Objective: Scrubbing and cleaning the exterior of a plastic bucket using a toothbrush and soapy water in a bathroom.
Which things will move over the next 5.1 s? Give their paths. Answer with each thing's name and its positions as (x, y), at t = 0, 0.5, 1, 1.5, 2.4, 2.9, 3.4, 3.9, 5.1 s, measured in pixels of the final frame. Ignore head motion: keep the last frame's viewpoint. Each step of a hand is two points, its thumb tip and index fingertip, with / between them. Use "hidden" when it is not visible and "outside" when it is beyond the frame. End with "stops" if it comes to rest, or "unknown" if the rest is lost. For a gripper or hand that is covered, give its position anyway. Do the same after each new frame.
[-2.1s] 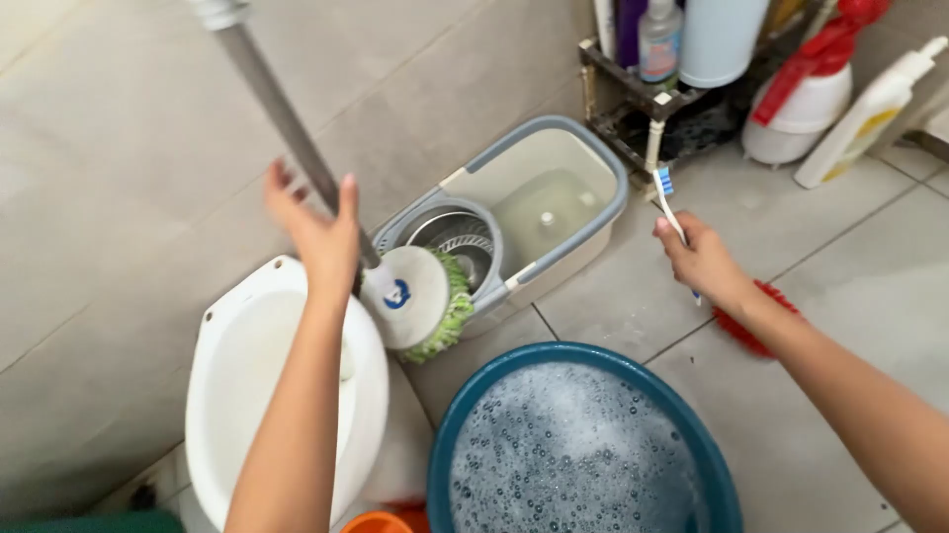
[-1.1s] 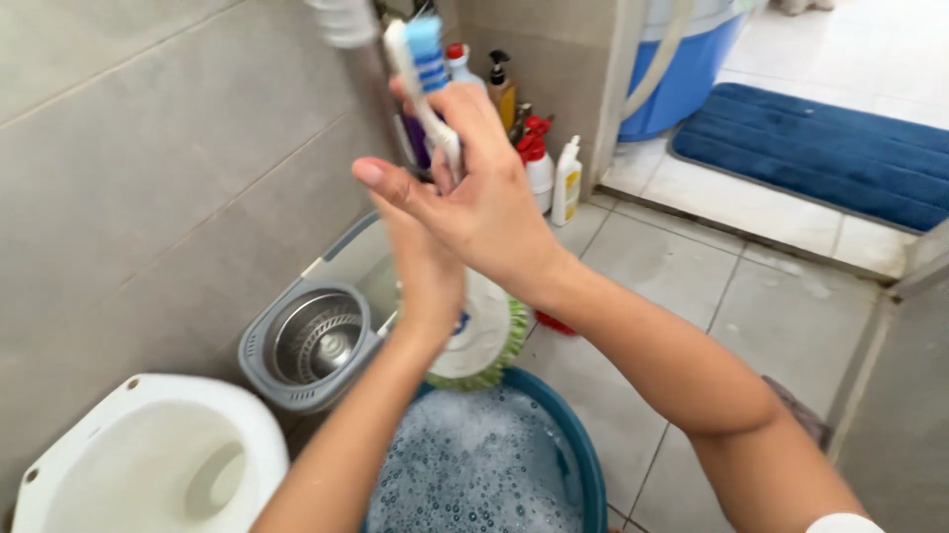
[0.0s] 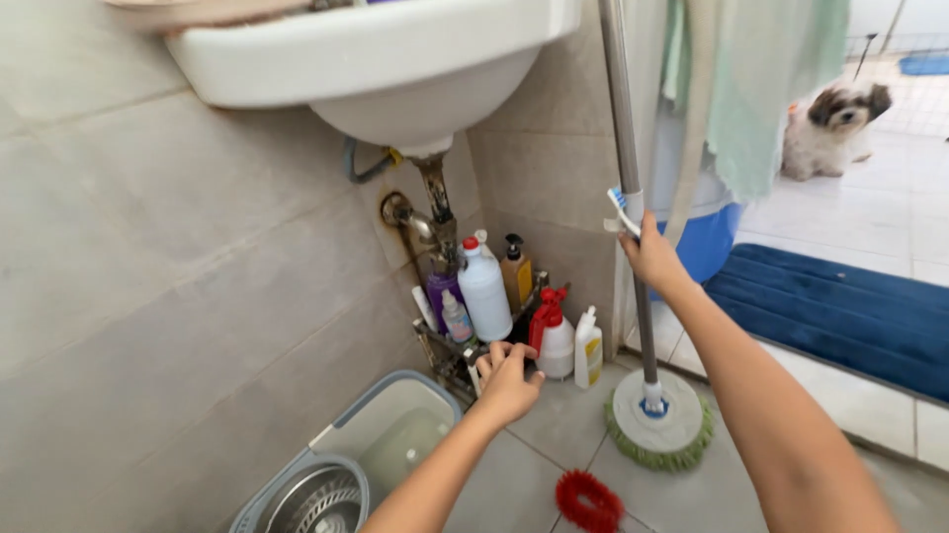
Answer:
white and blue toothbrush: (632, 225) (636, 230) (550, 342) (452, 469) (439, 449) (425, 441) outside outside (359, 457)
cream mop bucket with grey rim: (363, 466) (363, 466) (363, 466) (352, 481) (367, 501) (354, 507) (353, 519) (350, 517) (365, 521)
left hand: (540, 379)/(530, 355) (435, 461)/(430, 443) outside outside outside outside/(286, 532) outside outside outside
right hand: (620, 234)/(645, 209) (636, 248)/(650, 226) (585, 314)/(584, 321) (440, 463)/(434, 475) (425, 444)/(423, 453) (414, 443)/(409, 452) outside outside (383, 448)/(364, 436)

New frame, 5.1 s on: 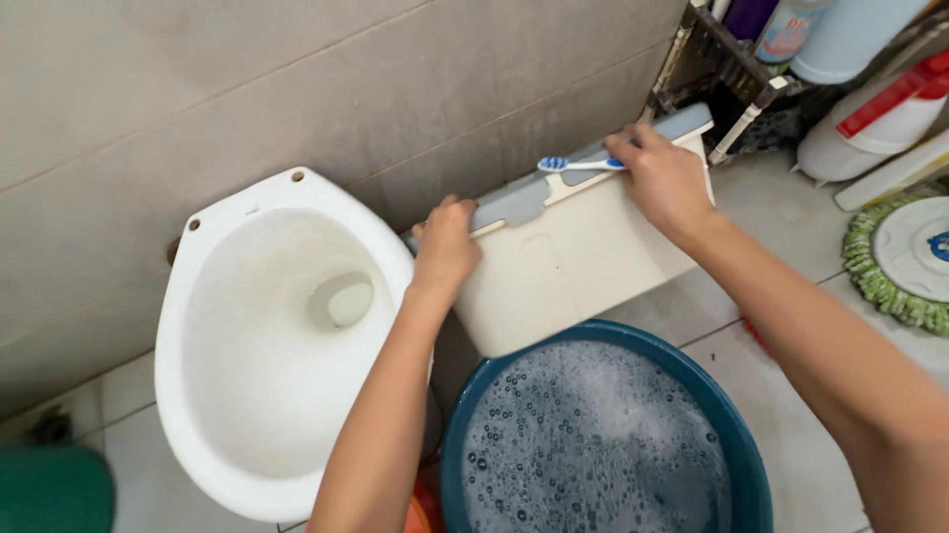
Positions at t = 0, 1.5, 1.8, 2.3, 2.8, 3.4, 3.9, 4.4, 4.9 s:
white and blue toothbrush: (590, 164) (756, 263) (733, 264) (747, 246) (790, 176) (779, 242) (760, 281) (611, 452) (601, 222)
cream mop bucket with grey rim: (571, 237) (550, 230) (546, 213) (566, 204) (546, 198) (617, 201) (594, 243) (576, 242) (577, 259)
left hand: (458, 234)/(476, 205) (446, 200)/(448, 189) (453, 157)/(459, 143) (469, 116)/(478, 119) (443, 68)/(460, 81) (471, 176)/(493, 139) (462, 241)/(484, 205) (483, 232)/(478, 203) (460, 198)/(485, 213)
right hand: (627, 167)/(608, 142) (744, 278)/(738, 287) (719, 275)/(716, 276) (727, 243)/(724, 243) (763, 183)/(757, 204) (749, 251)/(763, 234) (735, 294)/(743, 291) (619, 450)/(615, 458) (587, 249)/(586, 249)

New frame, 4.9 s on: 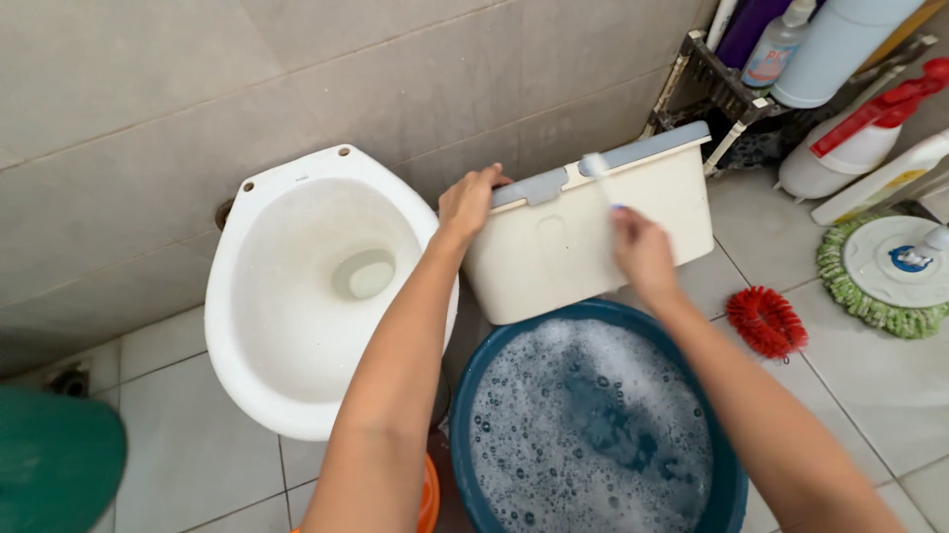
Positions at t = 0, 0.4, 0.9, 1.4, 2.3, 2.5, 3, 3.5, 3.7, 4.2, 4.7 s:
white and blue toothbrush: (609, 197) (602, 214) (563, 218) (578, 214) (602, 408) (606, 334) (562, 209) (586, 198) (562, 203) (577, 200) (557, 201)
cream mop bucket with grey rim: (589, 225) (582, 225) (580, 223) (586, 223) (579, 219) (589, 222) (581, 207) (574, 209) (573, 208) stops
left hand: (494, 165)/(511, 184) (491, 164)/(510, 184) (488, 163)/(506, 183) (495, 164)/(511, 183) (497, 185)/(508, 186) (524, 186)/(525, 185) (507, 161)/(520, 184) (490, 158)/(508, 181) stops
right hand: (597, 218)/(595, 222) (590, 234)/(588, 236) (581, 234)/(579, 231) (583, 238)/(579, 231) (610, 413)/(618, 415) (622, 334)/(623, 363) (590, 198)/(597, 214) (595, 193)/(597, 218) stops

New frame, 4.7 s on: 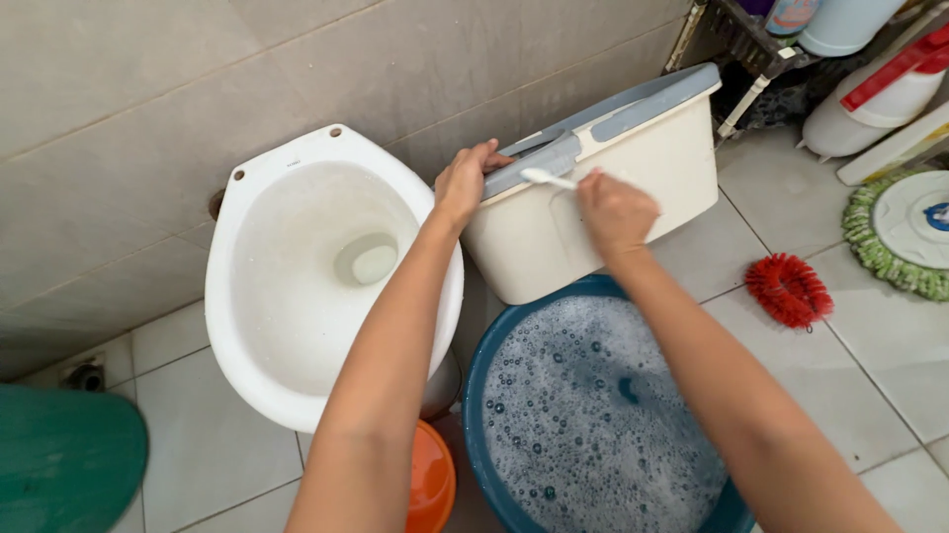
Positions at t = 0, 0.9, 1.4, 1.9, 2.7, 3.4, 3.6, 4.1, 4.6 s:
white and blue toothbrush: (566, 184) (606, 170) (543, 205) (602, 168) (615, 160) (583, 179) (637, 157) (567, 189) (637, 154)
right hand: (602, 170)/(604, 196) (616, 161)/(617, 189) (578, 184)/(586, 210) (623, 162)/(620, 190) (627, 158)/(627, 189) (628, 162)/(624, 193) (648, 154)/(641, 186) (614, 166)/(613, 195) (652, 150)/(644, 181)

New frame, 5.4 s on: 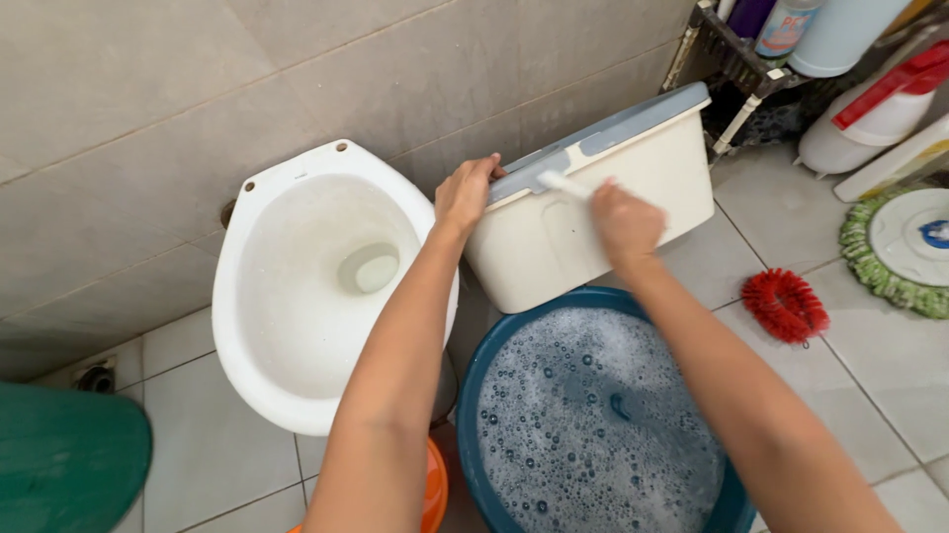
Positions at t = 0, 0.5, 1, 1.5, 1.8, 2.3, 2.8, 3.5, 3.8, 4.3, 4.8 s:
white and blue toothbrush: (581, 191) (608, 308) (572, 249) (538, 233) (519, 239) (535, 210) (602, 189) (622, 224) (633, 219) (580, 206) (651, 158)
left hand: (492, 156)/(504, 180) (522, 163)/(499, 179) (511, 156)/(493, 185) (503, 154)/(489, 186) (500, 154)/(487, 187) (500, 156)/(488, 191) (499, 154)/(485, 191) (497, 153)/(484, 189) (496, 155)/(483, 191) (504, 159)/(491, 180) (506, 160)/(491, 182)
right hand: (605, 182)/(605, 213) (621, 309)/(633, 335) (582, 267)/(581, 272) (569, 232)/(566, 238) (558, 232)/(558, 236) (543, 230)/(542, 229) (599, 211)/(599, 214) (627, 247)/(627, 248) (632, 242)/(632, 247) (614, 203)/(614, 210) (647, 179)/(644, 185)

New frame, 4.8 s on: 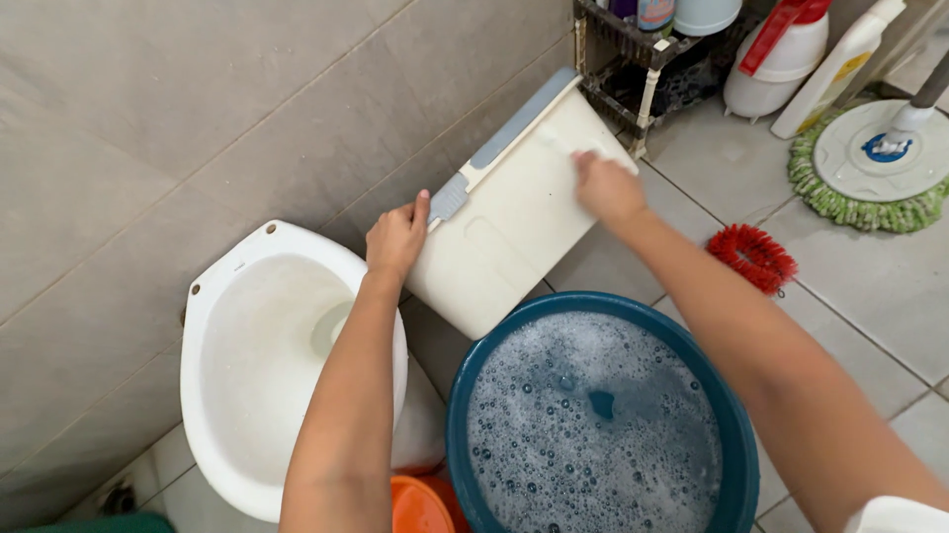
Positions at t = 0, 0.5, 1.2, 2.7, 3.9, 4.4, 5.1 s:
white and blue toothbrush: (568, 152) (536, 175) (519, 183) (579, 125) (587, 167) (602, 386) (510, 202)
cream mop bucket with grey rim: (519, 204) (517, 207) (527, 205) (523, 203) (526, 205) (511, 230) (518, 219)
left hand: (425, 195)/(423, 216) (426, 195)/(425, 216) (428, 195)/(427, 215) (427, 194)/(424, 216) (432, 193)/(429, 217) (439, 198)/(446, 214) (425, 204)/(429, 225)
right hand: (568, 174)/(571, 178) (562, 171)/(555, 171) (552, 181)/(561, 190) (576, 150)/(585, 165) (596, 190)/(605, 209) (613, 382)/(619, 376) (524, 226)/(528, 234)

